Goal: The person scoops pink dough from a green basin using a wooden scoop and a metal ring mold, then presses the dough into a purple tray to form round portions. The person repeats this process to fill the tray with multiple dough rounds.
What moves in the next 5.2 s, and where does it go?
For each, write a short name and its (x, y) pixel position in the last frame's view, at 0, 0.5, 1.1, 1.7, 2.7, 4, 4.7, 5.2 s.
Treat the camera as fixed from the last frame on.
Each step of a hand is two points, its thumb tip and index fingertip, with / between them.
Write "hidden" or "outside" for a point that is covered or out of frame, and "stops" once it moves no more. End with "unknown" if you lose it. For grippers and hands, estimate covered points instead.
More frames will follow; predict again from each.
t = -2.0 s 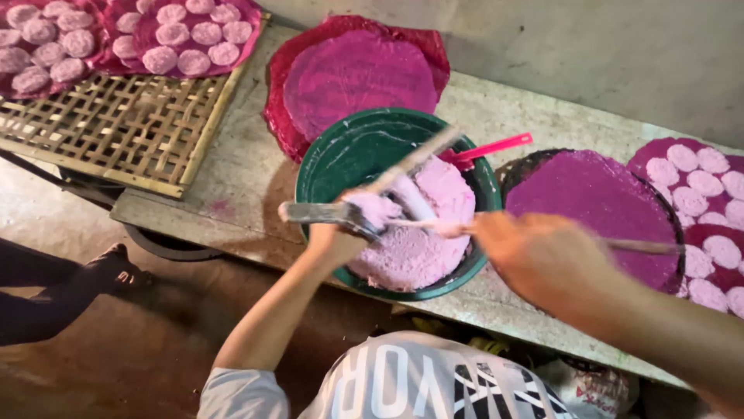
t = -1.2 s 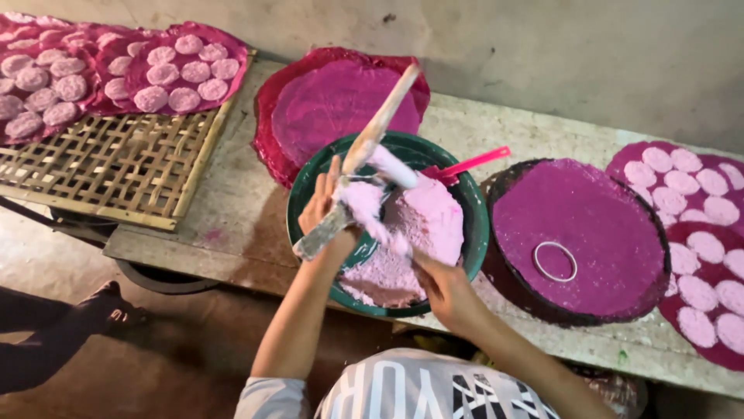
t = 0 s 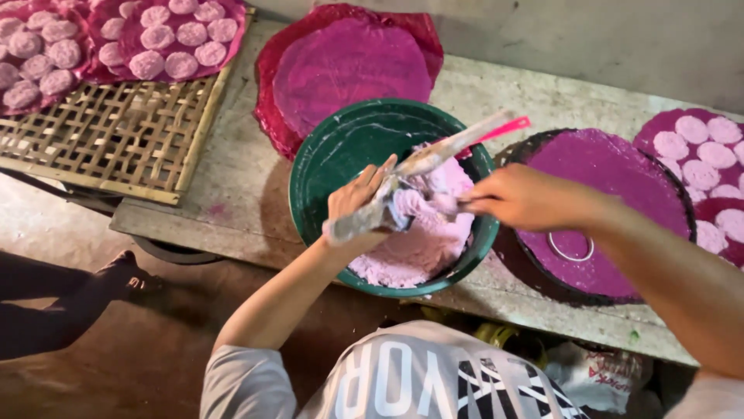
wooden press base with brass cylinder: (381, 213) (339, 223) (316, 198) (346, 181) (289, 189) (578, 240) (610, 254) (566, 241)
wooden press plunger: (430, 159) (392, 179) (351, 136) (361, 105) (292, 113) (656, 232) (665, 226) (606, 221)
thin wooden scoop stick: (465, 205) (496, 228) (472, 210) (418, 212) (419, 211) (446, 232) stops
left hand: (394, 223)/(391, 161) (377, 223)/(374, 199) (355, 191)/(343, 157) (365, 176)/(345, 138) (315, 205)/(307, 171) (613, 269)/(627, 234) (545, 195)/(565, 167) (496, 169)/(517, 158)
right hand: (466, 213)/(449, 209) (505, 240)/(482, 209) (480, 227)/(465, 198) (428, 227)/(421, 201) (438, 246)/(437, 201) (731, 276)/(631, 270) (725, 246)/(669, 283) (654, 237)/(617, 257)

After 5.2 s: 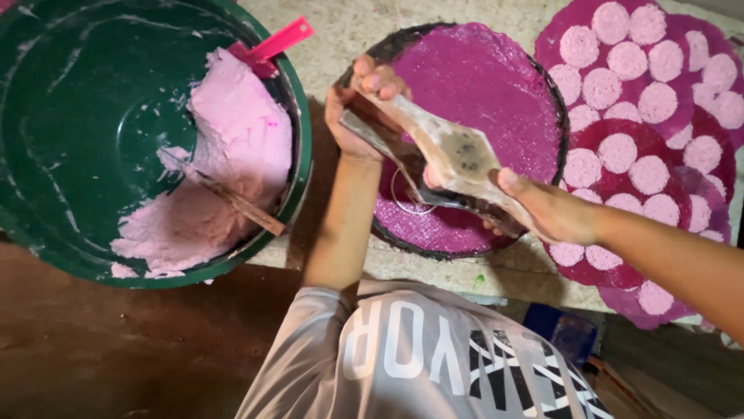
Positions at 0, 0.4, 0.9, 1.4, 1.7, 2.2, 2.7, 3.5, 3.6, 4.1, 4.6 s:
wooden press base with brass cylinder: (421, 180) (436, 186) (416, 176) (422, 169) (421, 161) (511, 179) (548, 192) (543, 191) (543, 192) (532, 183) (449, 204)
wooden press plunger: (463, 156) (472, 160) (448, 155) (460, 147) (462, 145) (565, 194) (596, 214) (589, 212) (589, 212) (577, 203) (486, 176)
small white ring mold: (414, 191) (414, 191) (414, 191) (414, 191) (414, 191) (419, 197) (396, 131) (411, 168) (412, 171) (424, 190) (424, 190)
round tray with purple liner: (459, 140) (459, 140) (459, 140) (459, 140) (459, 140) (459, 140) (463, 150) (466, 146) (466, 146) (467, 147) (461, 157)
left hand: (334, 89)/(360, 72) (360, 100)/(383, 85) (335, 76)/(366, 67) (362, 75)/(385, 63) (364, 61)/(392, 53) (417, 230)/(412, 156) (389, 147)/(362, 93) (399, 200)/(404, 194) (401, 202)/(407, 187) (375, 202)/(353, 171) (364, 83)/(408, 94)
right hand: (508, 173)/(477, 190) (512, 177)/(492, 214) (485, 176)/(473, 214) (499, 166)/(489, 209) (496, 169)/(478, 191) (566, 250)/(532, 177) (592, 268)/(553, 201) (584, 263)/(536, 212) (584, 263)/(530, 216) (580, 255)/(525, 222) (516, 186)/(496, 226)

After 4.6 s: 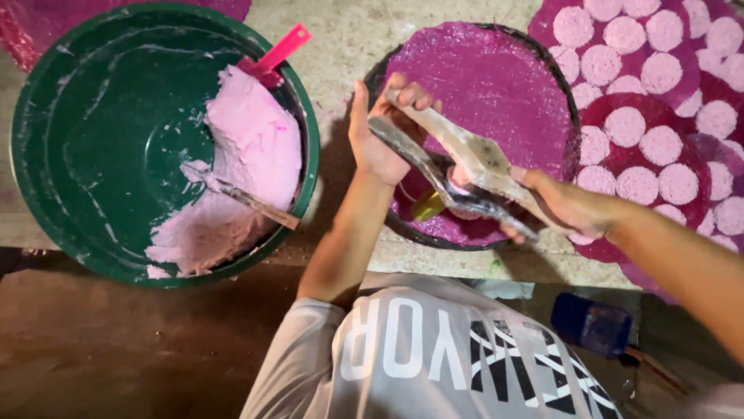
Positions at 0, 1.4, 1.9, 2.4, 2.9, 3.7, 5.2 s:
wooden press base with brass cylinder: (448, 192) (433, 160) (408, 156) (530, 177) (437, 185) (315, 327) (67, 274)
wooden press plunger: (482, 161) (452, 139) (434, 144) (558, 177) (485, 193) (402, 383) (19, 173)
thin wooden scoop stick: (246, 199) (246, 199) (246, 199) (246, 199) (246, 199) (246, 199) (280, 153)
small white ring mold: (418, 184) (418, 184) (418, 184) (413, 181) (389, 161) stops
left hand: (350, 78)/(394, 84) (350, 89)/(367, 99) (329, 87)/(363, 89) (412, 210)/(406, 141) (434, 217)/(454, 149) (291, 302)/(296, 291) (98, 231)/(40, 211)
right hand: (517, 169)/(501, 212) (483, 150)/(505, 185) (471, 155)/(471, 176) (570, 218)/(519, 209) (500, 251)/(505, 229) (443, 384)/(444, 345) (296, 163)/(287, 153)

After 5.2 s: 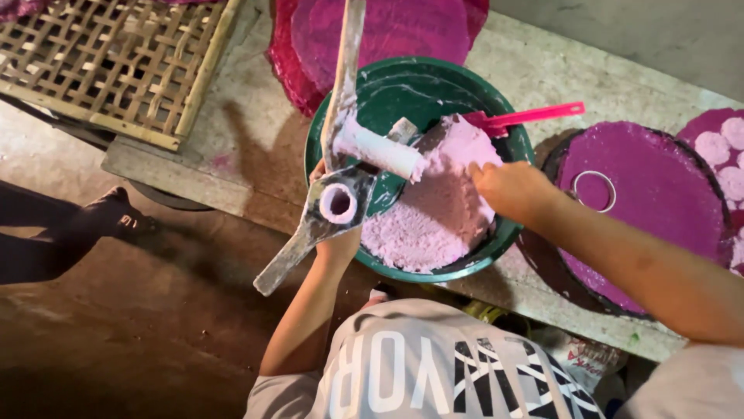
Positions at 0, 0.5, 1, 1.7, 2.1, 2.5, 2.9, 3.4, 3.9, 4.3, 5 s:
wooden press base with brass cylinder: (335, 207) (348, 181) (381, 217) (374, 207) (360, 176) (390, 188) (362, 177) (375, 164) (356, 146) (446, 242) (542, 253)
wooden press plunger: (346, 134) (361, 115) (445, 179) (437, 144) (401, 112) (450, 139) (392, 96) (393, 78) (397, 74) (614, 240) (605, 277)
thin wooden scoop stick: (474, 175) (481, 234) (518, 223) (558, 215) (565, 209) (512, 207) (447, 172) (439, 187) (434, 221) (408, 197) (408, 197)
left hand: (364, 185)/(342, 161) (373, 170)/(346, 134) (413, 216)/(410, 183) (404, 191)/(395, 136) (393, 184)/(383, 125) (428, 200)/(420, 148) (388, 159)/(368, 120) (393, 155)/(381, 119) (377, 181)/(379, 148) (476, 262)/(499, 243) (538, 279)/(564, 259)
right hand: (485, 185)/(480, 176) (506, 246)/(477, 229) (475, 240)/(452, 214) (551, 236)/(521, 197) (558, 229)/(534, 193) (480, 214)/(465, 188) (471, 219)/(461, 182) (457, 209)/(455, 183) (448, 226)/(462, 174) (636, 245)/(621, 160) (644, 338)/(570, 310)

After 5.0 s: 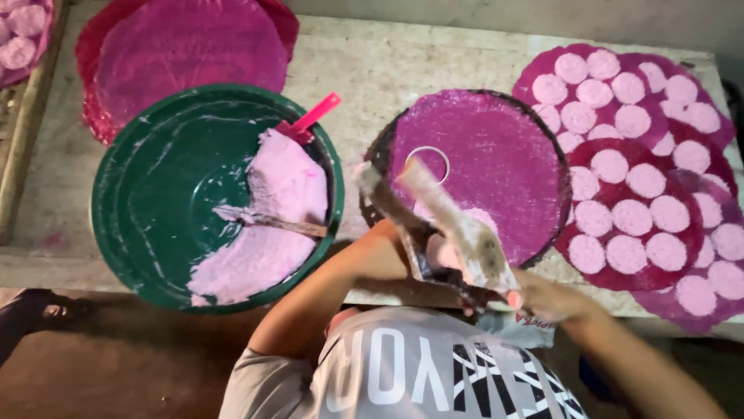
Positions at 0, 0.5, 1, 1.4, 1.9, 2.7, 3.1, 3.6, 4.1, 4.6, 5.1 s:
wooden press base with brass cylinder: (418, 239) (520, 212) (542, 204) (537, 202) (469, 208) (463, 184) (444, 187) (450, 185) (454, 166) (556, 196) (565, 207)
wooden press plunger: (474, 244) (569, 238) (587, 237) (582, 230) (510, 180) (487, 162) (468, 168) (473, 163) (497, 174) (594, 207) (603, 221)
small white ring mold: (427, 166) (427, 166) (452, 179) (451, 186) (448, 195) (448, 195) (448, 195) (448, 195) (448, 195) (446, 173) (439, 175)
round tray with purple liner: (471, 180) (471, 177) (486, 164) (486, 164) (486, 164) (486, 164) (486, 164) (486, 164) (486, 164) (486, 164) (489, 179)
left hand: (420, 265)/(443, 236) (380, 183)/(372, 164) (436, 215)/(434, 194) (451, 223)/(450, 196) (401, 118)/(436, 110) (405, 121)/(416, 117) (388, 117)/(401, 113) (390, 117)/(405, 113) (416, 162)/(405, 138) (449, 204)/(433, 139) (394, 195)/(390, 162)
right hand: (511, 294)/(458, 283) (560, 284)/(518, 262) (569, 286)/(530, 252) (579, 264)/(531, 247) (541, 198)/(515, 232) (512, 172)/(523, 210) (494, 180)/(496, 218) (499, 174)/(502, 207) (525, 194)/(502, 205) (610, 244)/(549, 226) (615, 254)/(560, 235)

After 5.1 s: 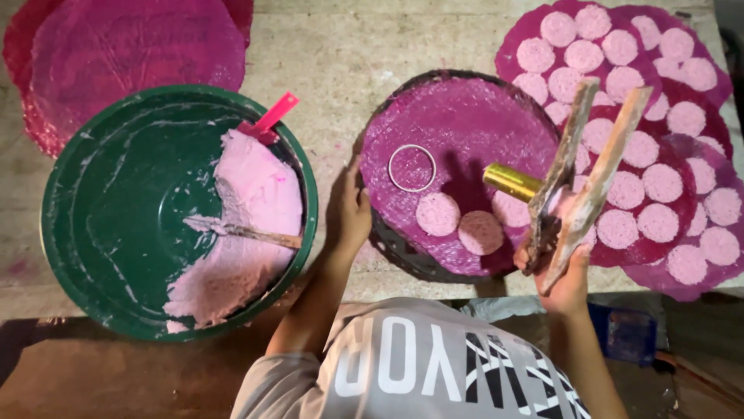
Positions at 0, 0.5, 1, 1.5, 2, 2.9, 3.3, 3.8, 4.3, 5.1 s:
wooden press base with brass cylinder: (544, 198) (531, 188) (443, 209) (413, 181) (411, 171) (371, 246) (326, 390) (192, 332) (127, 270) (113, 296)
wooden press plunger: (584, 212) (568, 202) (471, 184) (427, 157) (424, 150) (392, 211) outside (359, 369) (112, 172) (68, 211)
thin wooden scoop stick: (250, 233) (250, 233) (250, 233) (250, 233) (250, 233) (250, 233) (250, 233) (250, 233) (250, 233) (294, 209)
small white ring mold: (412, 168) (416, 177) (415, 182) (414, 188) (414, 188) (414, 188) (414, 188) (414, 188) hidden hidden
left hand: (364, 191)/(356, 156) (404, 210)/(411, 197) (391, 116)/(411, 104) (341, 109)/(353, 121) (339, 104)/(351, 117) (406, 237)/(393, 183) (347, 376)/(365, 350) (269, 378)/(282, 350) (182, 261)/(162, 241) (147, 271)/(89, 253)
right hand: (596, 249)/(540, 226) (583, 244)/(521, 228) (505, 195)/(496, 236) (458, 162)/(473, 197) (453, 156)/(468, 179) (453, 231)/(464, 203) (386, 406)/(405, 343) (397, 363)/(412, 323) (296, 226)/(277, 187) (350, 200)/(317, 186)

